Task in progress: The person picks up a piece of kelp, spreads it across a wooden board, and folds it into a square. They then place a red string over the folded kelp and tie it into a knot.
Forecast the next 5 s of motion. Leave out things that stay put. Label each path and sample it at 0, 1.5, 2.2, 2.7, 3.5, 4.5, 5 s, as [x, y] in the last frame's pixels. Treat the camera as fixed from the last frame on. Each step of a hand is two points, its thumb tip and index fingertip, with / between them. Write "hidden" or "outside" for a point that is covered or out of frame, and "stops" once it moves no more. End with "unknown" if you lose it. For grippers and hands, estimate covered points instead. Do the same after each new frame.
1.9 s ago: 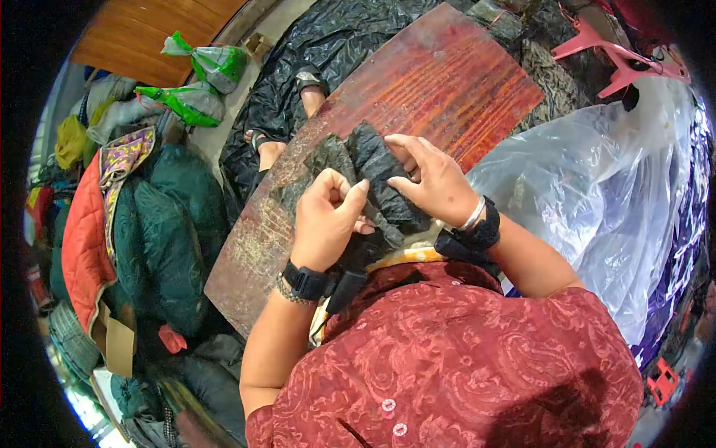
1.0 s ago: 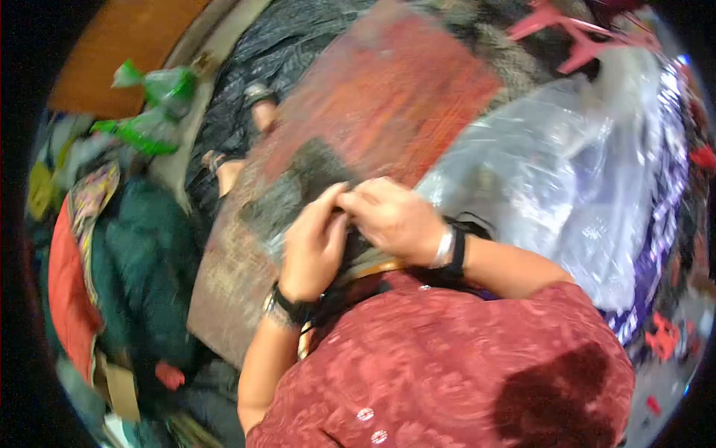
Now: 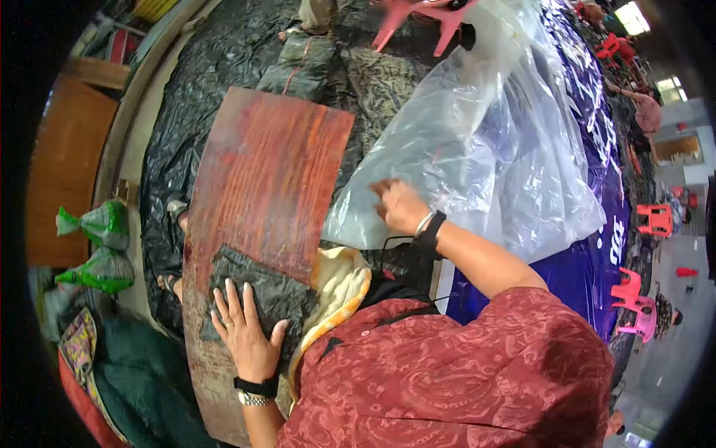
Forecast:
dark green folded kelp: [257, 300] [257, 300] [257, 300] [257, 300] [257, 300] [242, 313] [245, 316]
clear plastic sheet: [492, 151] [470, 167] [451, 166] [516, 172] [410, 186] stops
right hand: [376, 209]/[370, 187] [410, 218]/[402, 207] [384, 238]/[383, 235] [540, 260]/[542, 259] [418, 277]/[420, 273] [253, 290]/[243, 273] [237, 295]/[240, 279]

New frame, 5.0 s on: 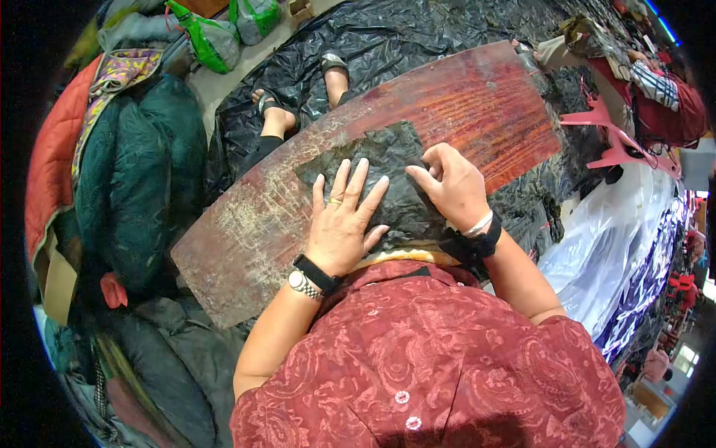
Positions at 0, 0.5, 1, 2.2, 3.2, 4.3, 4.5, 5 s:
dark green folded kelp: [380, 188] [384, 183] [322, 171] [326, 172] [326, 172] [319, 186] [321, 186] [336, 175]
left hand: [381, 228]/[386, 180] [383, 225]/[382, 170] [310, 200]/[296, 163] [329, 207]/[340, 166] [337, 217]/[287, 157] [329, 219]/[299, 164] [219, 266]/[195, 244] [308, 338]/[311, 339]
right hand: [414, 169]/[430, 162] [428, 169]/[442, 154] [351, 123]/[367, 120] [379, 174]/[382, 157] [359, 178]/[367, 115] [333, 207]/[310, 167] [339, 205]/[314, 165] [358, 187]/[328, 155]

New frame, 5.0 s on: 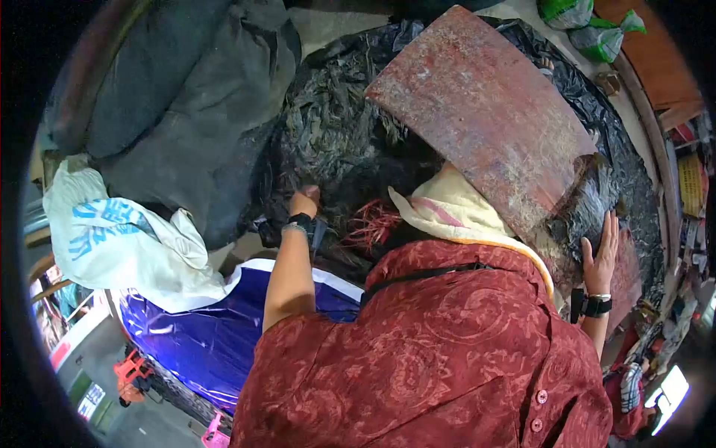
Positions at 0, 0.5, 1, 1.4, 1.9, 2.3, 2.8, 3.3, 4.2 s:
dark green folded kelp: [587, 207] [587, 207] [587, 207] [587, 207] [587, 207] [587, 207] [584, 224] [624, 74] [602, 235]
red string: hidden hidden [329, 153] [605, 264] [576, 256] [562, 256] [569, 266] [602, 228] [602, 278]
left hand: [313, 195]/[311, 197] [367, 210]/[365, 217] [332, 135]/[337, 153] [613, 264]/[601, 263] [565, 191]/[548, 198] [615, 203]/[626, 185] [592, 206]/[606, 187] [633, 57]/[612, 48] [617, 233]/[615, 211]
right hand: [586, 237]/[608, 212] [589, 237]/[610, 212] [603, 239]/[628, 215] [601, 280]/[613, 238] [584, 306]/[580, 304] [578, 300]/[575, 302] [579, 308]/[576, 309] [607, 286]/[602, 288] [603, 290]/[599, 291]

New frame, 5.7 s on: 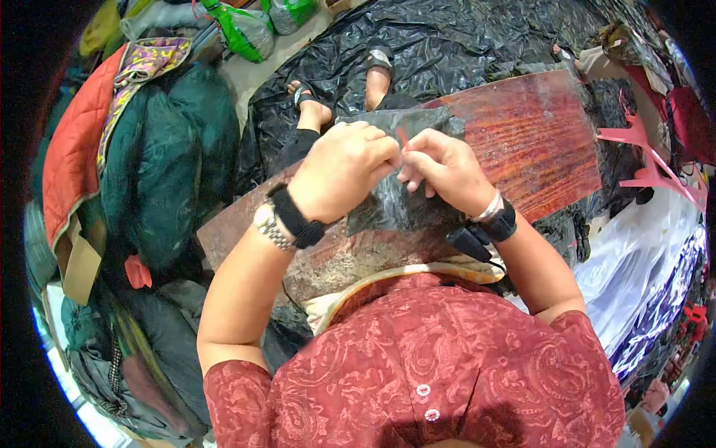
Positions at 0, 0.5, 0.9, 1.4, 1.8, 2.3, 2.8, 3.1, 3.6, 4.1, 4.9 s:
red string: [402, 148] [407, 160] [404, 153] [403, 179] [396, 176] [391, 182] [397, 178] [395, 183] [395, 181] [393, 186] [388, 184]
left hand: [390, 167]/[388, 165] [409, 161]/[408, 154] [399, 150]/[395, 149] [404, 209]/[405, 195] [387, 162]/[385, 185] [384, 172]/[388, 176] [391, 182]/[389, 169] [390, 191]/[386, 170] [388, 187]/[381, 185] [388, 181]/[390, 184] [385, 194]/[380, 191]
right hand: [405, 155]/[398, 155] [407, 169]/[398, 175] [401, 155]/[394, 175] [402, 179]/[390, 172] [404, 168]/[394, 165] [402, 186]/[397, 184] [409, 188]/[407, 187] [408, 191]/[406, 188] [407, 190]/[406, 187] [404, 194]/[403, 192] [395, 184]/[391, 174]

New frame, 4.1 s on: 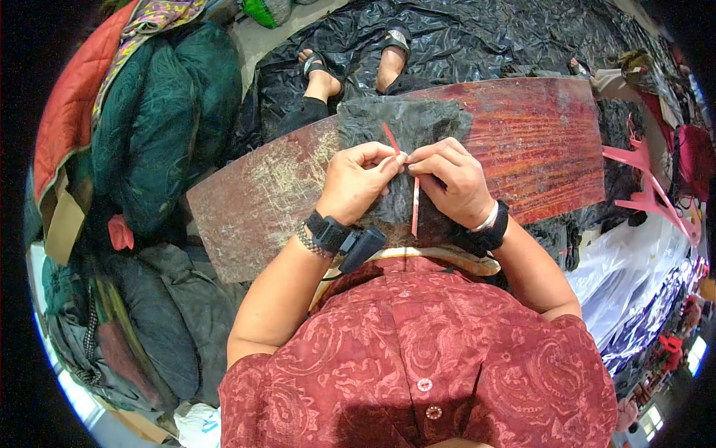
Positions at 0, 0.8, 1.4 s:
right hand: [418, 174]/[418, 170] [410, 161]/[408, 150] [406, 165]/[405, 157]

